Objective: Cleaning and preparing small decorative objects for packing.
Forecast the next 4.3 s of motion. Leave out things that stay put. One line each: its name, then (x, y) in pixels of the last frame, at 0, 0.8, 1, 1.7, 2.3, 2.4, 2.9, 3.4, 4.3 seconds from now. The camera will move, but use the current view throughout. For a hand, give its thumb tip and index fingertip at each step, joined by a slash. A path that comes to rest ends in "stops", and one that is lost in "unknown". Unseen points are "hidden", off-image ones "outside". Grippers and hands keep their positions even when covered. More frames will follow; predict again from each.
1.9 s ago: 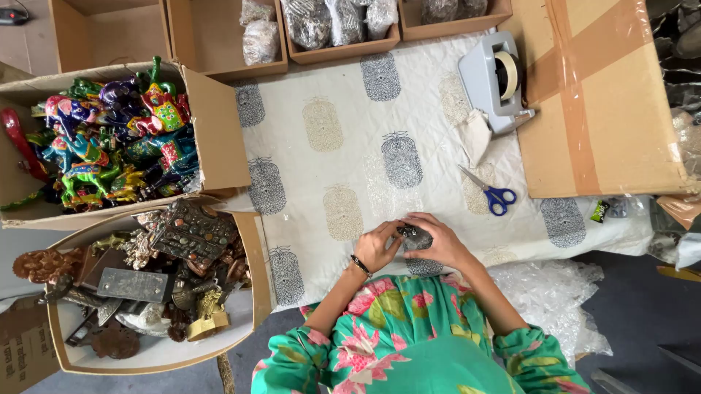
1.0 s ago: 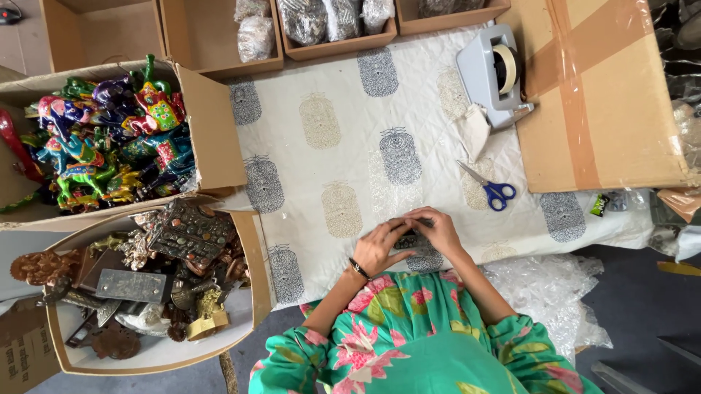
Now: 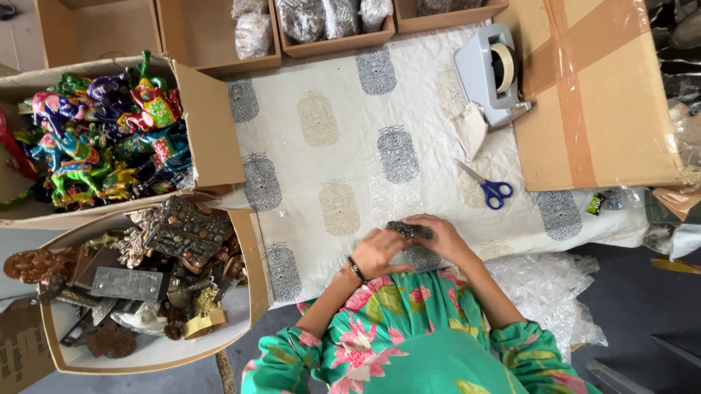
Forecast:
small dark metal figurine: (410, 230) (413, 231) (407, 226) (406, 212) (403, 210) (403, 210) (406, 209) (402, 211) (399, 217)
clear bubble wrap piece: (391, 195) (391, 195) (391, 195) (391, 195) (398, 206) (402, 220) (399, 206) (395, 203) (392, 207)
left hand: (412, 269)/(407, 243) (400, 232)/(396, 217) (404, 236)/(404, 216) (401, 238)/(394, 213) (402, 255)/(400, 250) (406, 248)/(402, 240) (405, 224)/(398, 198) (399, 207)/(379, 192) (401, 231)/(400, 208)
right hand: (411, 243)/(405, 221) (412, 245)/(410, 222) (411, 239)/(409, 216) (408, 224)/(408, 202) (408, 225)/(416, 194) (405, 249)/(413, 210) (416, 216)/(424, 213) (411, 200)/(419, 200) (407, 209)/(411, 195)

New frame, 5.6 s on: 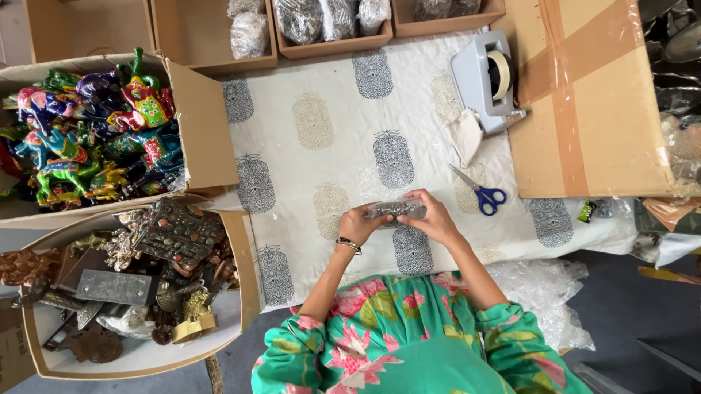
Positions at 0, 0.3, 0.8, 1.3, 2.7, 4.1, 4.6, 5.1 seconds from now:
small dark metal figurine: (396, 210) (395, 210) (392, 209) (391, 207) (393, 209) (390, 223) (391, 225) (393, 217)
clear bubble wrap piece: (395, 208) (394, 207) (391, 202) (390, 204) (393, 209) (390, 223) (391, 225) (393, 217)
left hand: (391, 218)/(379, 205) (391, 220)/(366, 196) (384, 225)/(386, 199) (387, 218)/(375, 198) (385, 197)/(380, 194) (387, 217)/(386, 215) (389, 221)/(383, 217) (391, 229)/(389, 216)
right hand: (398, 220)/(406, 197) (396, 220)/(402, 202) (397, 212)/(406, 181) (393, 220)/(391, 195) (392, 211)/(402, 191) (395, 223)/(393, 211) (397, 222)/(397, 215) (400, 225)/(400, 217)

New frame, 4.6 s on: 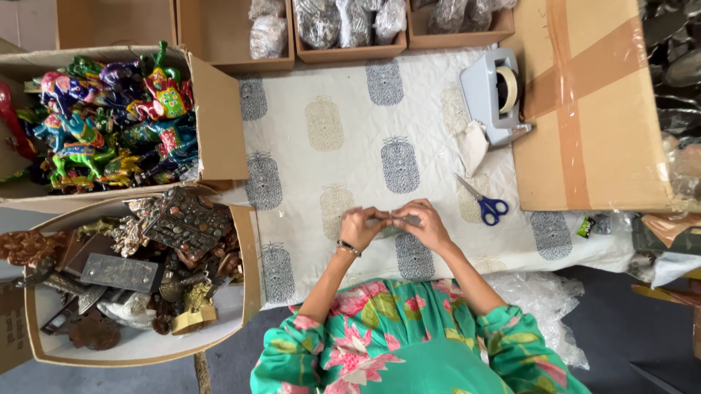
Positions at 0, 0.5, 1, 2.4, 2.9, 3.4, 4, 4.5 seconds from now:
small dark metal figurine: (391, 225) (393, 217) (390, 192) (393, 191) (391, 192) (391, 192) (389, 191) (385, 194)
clear bubble wrap piece: (391, 225) (393, 217) (394, 191) (397, 189) (395, 190) (395, 190) (393, 190) (389, 192)
strip of clear tape: hidden hidden hidden hidden hidden (520, 129) (521, 133) (429, 193)
left hand: (390, 221)/(384, 217) (391, 230)/(390, 217) (384, 206)/(384, 200) (383, 207)/(384, 198) (383, 207)/(384, 198) (383, 206)/(384, 197) (383, 207)/(383, 198) (384, 208)/(381, 201)
right hand: (397, 223)/(398, 217) (401, 226)/(401, 218) (506, 152)/(511, 146) (518, 117)/(523, 119) (523, 117)/(524, 113) (518, 133)/(531, 142) (518, 137)/(529, 144) (441, 189)/(454, 190)

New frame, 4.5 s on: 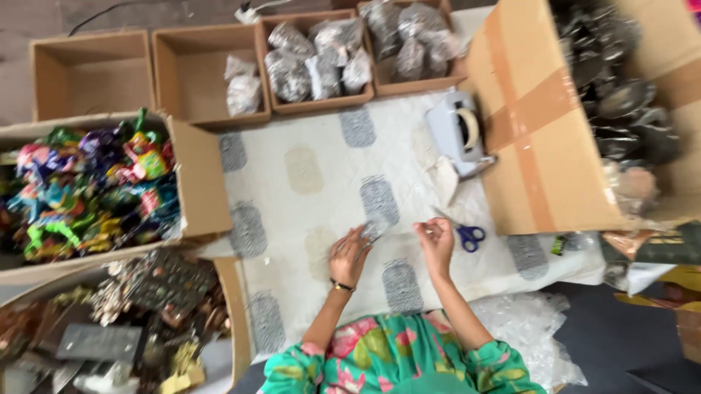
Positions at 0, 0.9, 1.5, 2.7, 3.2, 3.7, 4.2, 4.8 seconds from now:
small dark metal figurine: (369, 232) (369, 234) (371, 234) (355, 224) (359, 223) (362, 223) (364, 224) (374, 223)
clear bubble wrap piece: (372, 230) (372, 230) (373, 230) (358, 221) (363, 220) (364, 220) (366, 221) (374, 223)
strip of clear tape: (410, 228) (373, 239) (373, 242) hidden hidden hidden hidden hidden
left hand: (369, 246)/(365, 239) (364, 247)/(365, 246) (364, 247)/(365, 245) (356, 228)/(349, 222) (356, 227)/(349, 221) (359, 232)/(352, 225) (360, 236)/(349, 225) (357, 237)/(359, 227)
right hand: (420, 223)/(432, 223) (375, 240)/(386, 240) (374, 242)/(385, 243) (362, 219)/(377, 228) (370, 228)/(375, 224) (366, 224)/(375, 222) (366, 229)/(378, 218) (367, 240)/(375, 213)

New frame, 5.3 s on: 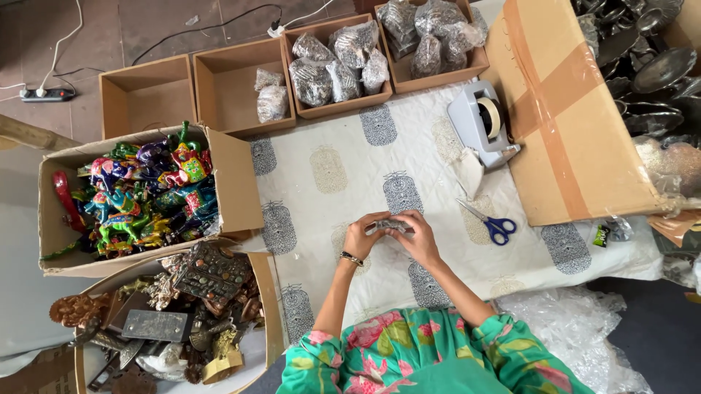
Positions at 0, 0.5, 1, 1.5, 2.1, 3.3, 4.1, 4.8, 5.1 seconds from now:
left hand: (386, 229)/(387, 212) (382, 227)/(371, 215) (389, 235)/(383, 216) (381, 230)/(384, 213) (383, 231)/(377, 207) (383, 226)/(388, 221) (387, 225)/(382, 215) stops

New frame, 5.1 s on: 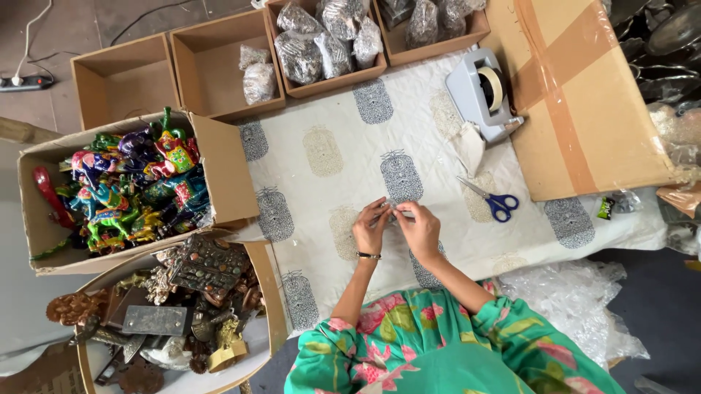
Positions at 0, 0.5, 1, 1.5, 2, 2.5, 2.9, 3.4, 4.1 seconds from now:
left hand: (388, 212)/(386, 202) (391, 225)/(391, 214) (395, 223)/(392, 209) stops
right hand: (396, 212)/(402, 206) (398, 236)/(390, 213) (397, 211)/(398, 203) (397, 209)/(402, 195) (414, 196)/(416, 188) (507, 119)/(516, 120) (509, 118)/(517, 120) (512, 123)/(520, 112) (514, 134)/(531, 135)

